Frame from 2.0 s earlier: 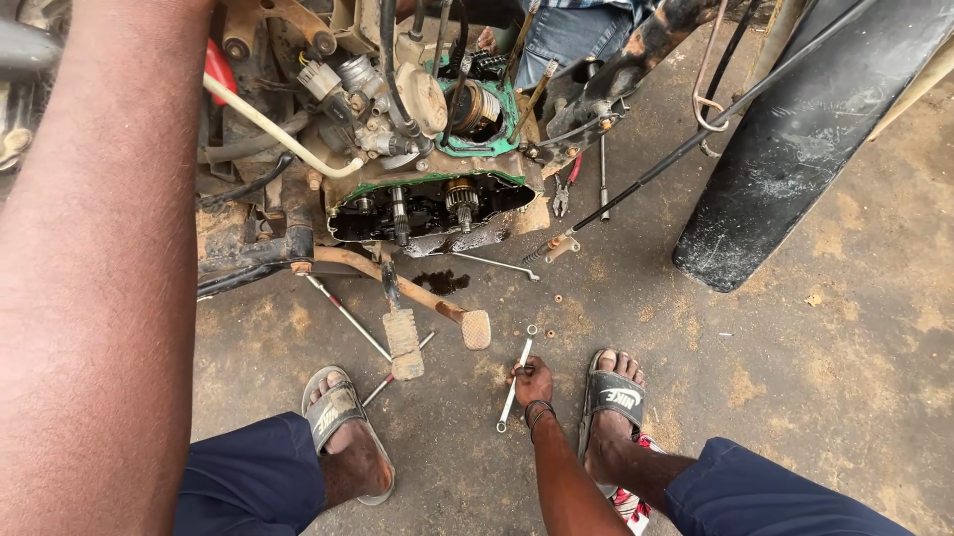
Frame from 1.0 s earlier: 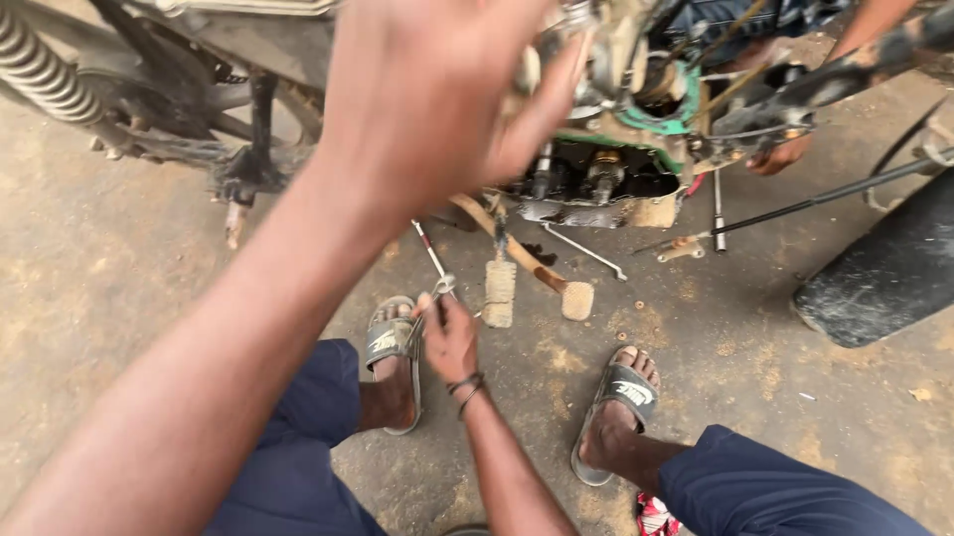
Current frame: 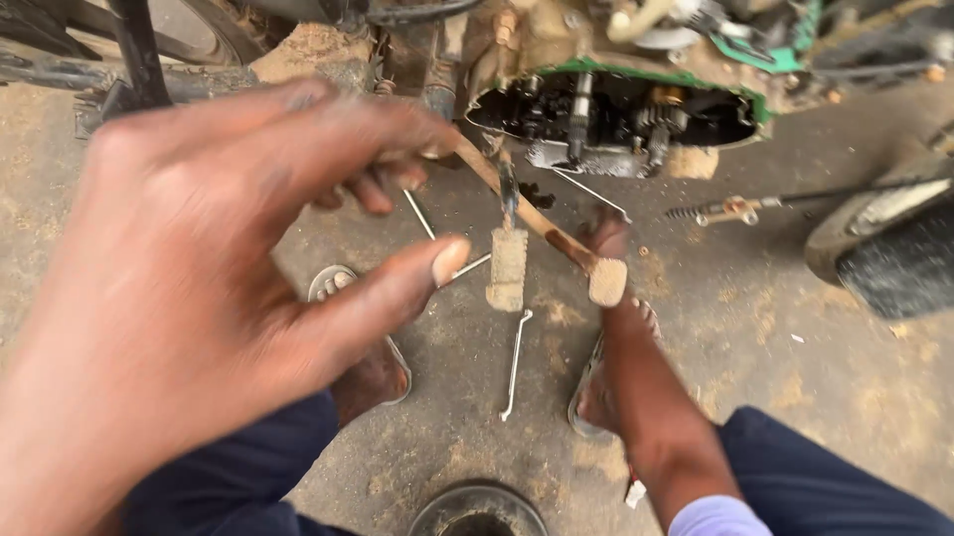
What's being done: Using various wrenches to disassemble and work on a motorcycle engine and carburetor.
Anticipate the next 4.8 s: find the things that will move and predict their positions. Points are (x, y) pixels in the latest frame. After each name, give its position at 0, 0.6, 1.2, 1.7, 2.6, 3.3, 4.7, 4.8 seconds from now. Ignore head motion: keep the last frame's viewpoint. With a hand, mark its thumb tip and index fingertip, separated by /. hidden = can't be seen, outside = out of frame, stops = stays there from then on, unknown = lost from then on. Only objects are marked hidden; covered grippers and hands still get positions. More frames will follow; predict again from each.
large silver ring spanner: (589, 191) (579, 181) (606, 297) (837, 330) (678, 87) (625, 66) outside outside
left hand: (437, 255)/(429, 138) (491, 275)/(471, 171) (693, 382)/(680, 229) (516, 270)/(487, 148) (473, 153)/(490, 80) (483, 160)/(489, 85) (527, 202)/(519, 66) (524, 201)/(517, 65)
right hand: (580, 234)/(586, 218) (591, 212)/(604, 188) (591, 308)/(584, 312) (888, 318)/(839, 306) (760, 80)/(708, 82) (631, 52)/(642, 43) outside outside

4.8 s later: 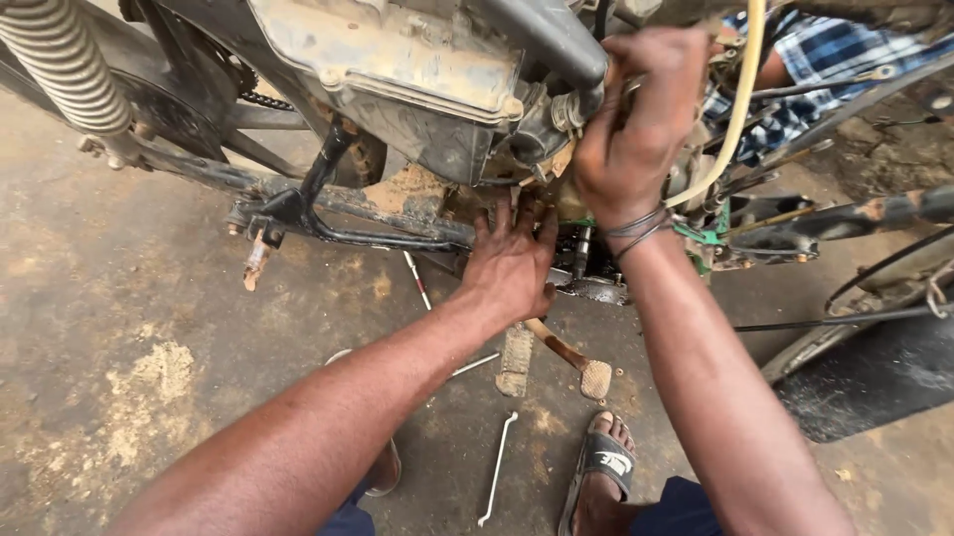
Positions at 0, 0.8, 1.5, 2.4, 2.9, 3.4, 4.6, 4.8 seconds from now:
large silver ring spanner: (581, 146) (589, 143) hidden (592, 153) (593, 151) (591, 155) (580, 167) (583, 169)
left hand: (543, 295)/(548, 207) (540, 262)/(519, 215) (509, 195)/(498, 215) (510, 192)/(502, 205) (514, 192)/(504, 213) (515, 190)/(503, 215) (516, 193)/(504, 211) (516, 191)/(505, 225)
right hand: (623, 46)/(627, 39) (707, 19)/(622, 29) unknown

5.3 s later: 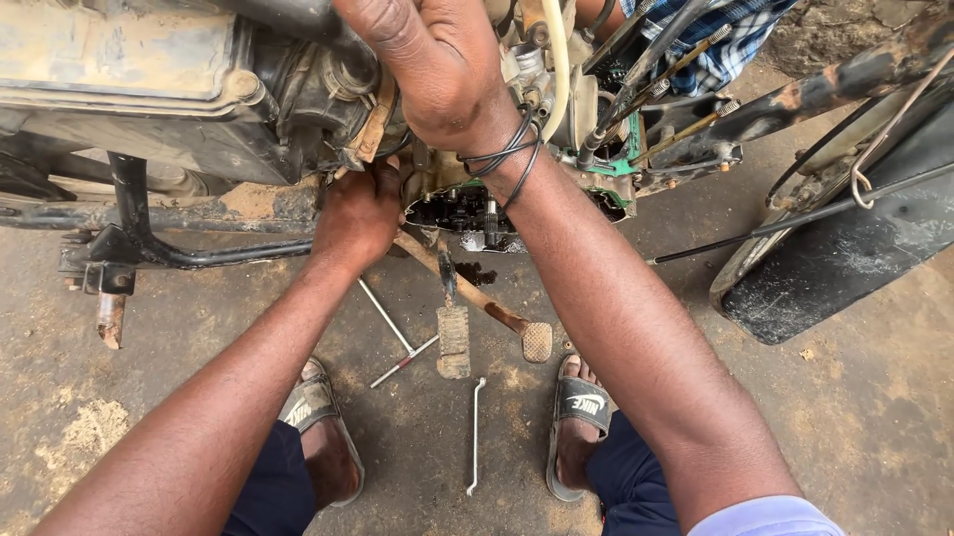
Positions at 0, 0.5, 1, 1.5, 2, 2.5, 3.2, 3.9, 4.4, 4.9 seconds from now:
large silver ring spanner: (417, 131) (416, 129) (417, 130) (417, 131) (414, 127) (414, 128) (402, 116) (399, 107) (404, 119) (402, 114)
left hand: (389, 160)/(394, 203) (393, 159)/(397, 209) (392, 160)/(395, 203) (392, 160)/(393, 203) (395, 160)/(388, 179) (395, 161)/(392, 187) (401, 163)/(393, 191) (397, 163)/(390, 186) (397, 165)/(390, 183) (410, 169)/(403, 185)
right hand: (368, 14)/(333, 10) (378, 6)/(346, 10) (368, 5)/(337, 9) (377, 4)/(347, 16) (392, 3)/(359, 2) (391, 3)/(359, 4) outside outside outside outside

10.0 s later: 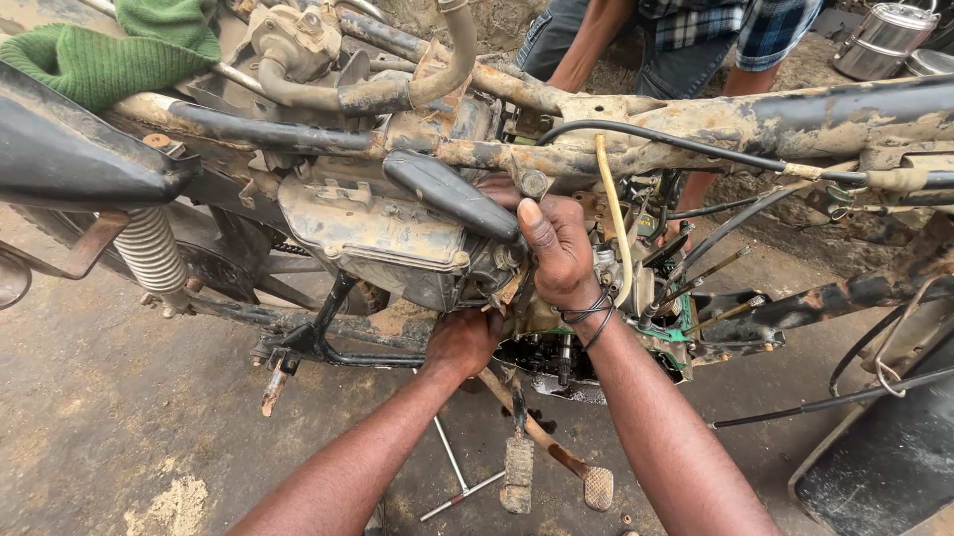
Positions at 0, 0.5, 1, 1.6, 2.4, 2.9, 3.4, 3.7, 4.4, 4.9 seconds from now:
large silver ring spanner: (526, 283) (527, 282) (526, 281) (545, 293) (559, 314) (539, 294) (525, 291) (530, 285) (534, 292) (538, 294)
left hand: (500, 311)/(486, 339) (500, 309)/(485, 340) (498, 311)/(487, 339) (494, 317)/(474, 345) (489, 315)/(478, 336) (496, 313)/(478, 330) (503, 307)/(487, 318) (506, 305)/(485, 322) (503, 304)/(484, 320) (506, 308)/(488, 328)
right hand: (525, 211)/(492, 203) (524, 209)/(482, 195) (522, 207)/(498, 209) (518, 215)/(480, 198) (509, 216)/(477, 202) (509, 210)/(480, 213) (543, 205)/(526, 229) (574, 207)/(549, 244) (587, 229)/(566, 267) (593, 224)/(570, 259)

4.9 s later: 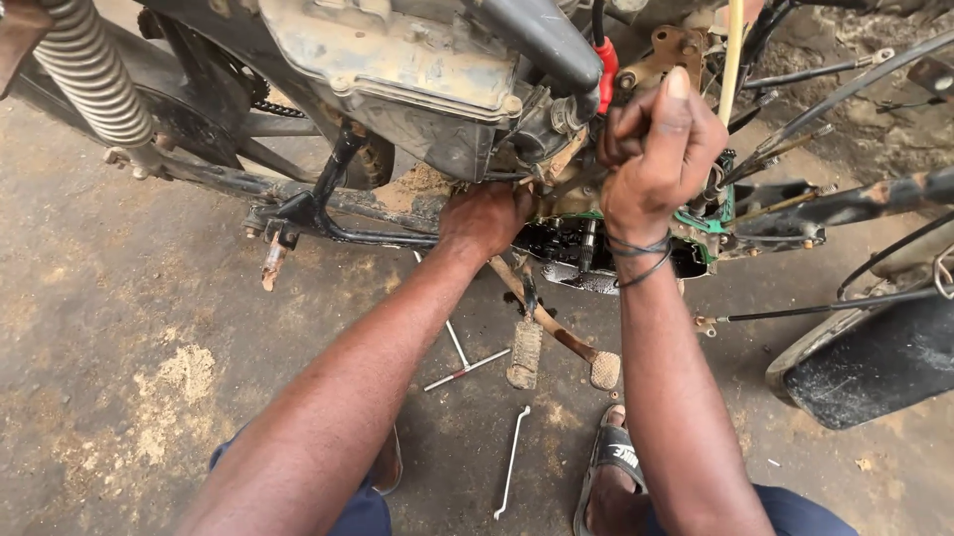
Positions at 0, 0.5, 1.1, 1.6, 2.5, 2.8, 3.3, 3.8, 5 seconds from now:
large silver ring spanner: (593, 173) (584, 142) (591, 155) (586, 151) (622, 188) (612, 175) (603, 171) (652, 154) (660, 165)
left hand: (531, 193)/(506, 214) (527, 193)/(505, 202) (515, 203)/(491, 195) (512, 201)/(488, 204) (511, 202)/(487, 210) (509, 206)/(486, 212) (510, 199)/(488, 208) (586, 215)/(593, 168) (595, 172)/(619, 158)
right hand: (684, 82)/(638, 131) (638, 34)/(614, 81) (670, 86)/(609, 103) (707, 96)/(640, 106) (766, 188)/(694, 184) (768, 158)/(698, 158) (765, 157)/(690, 156) (747, 145)/(693, 119) (752, 145)/(718, 173)

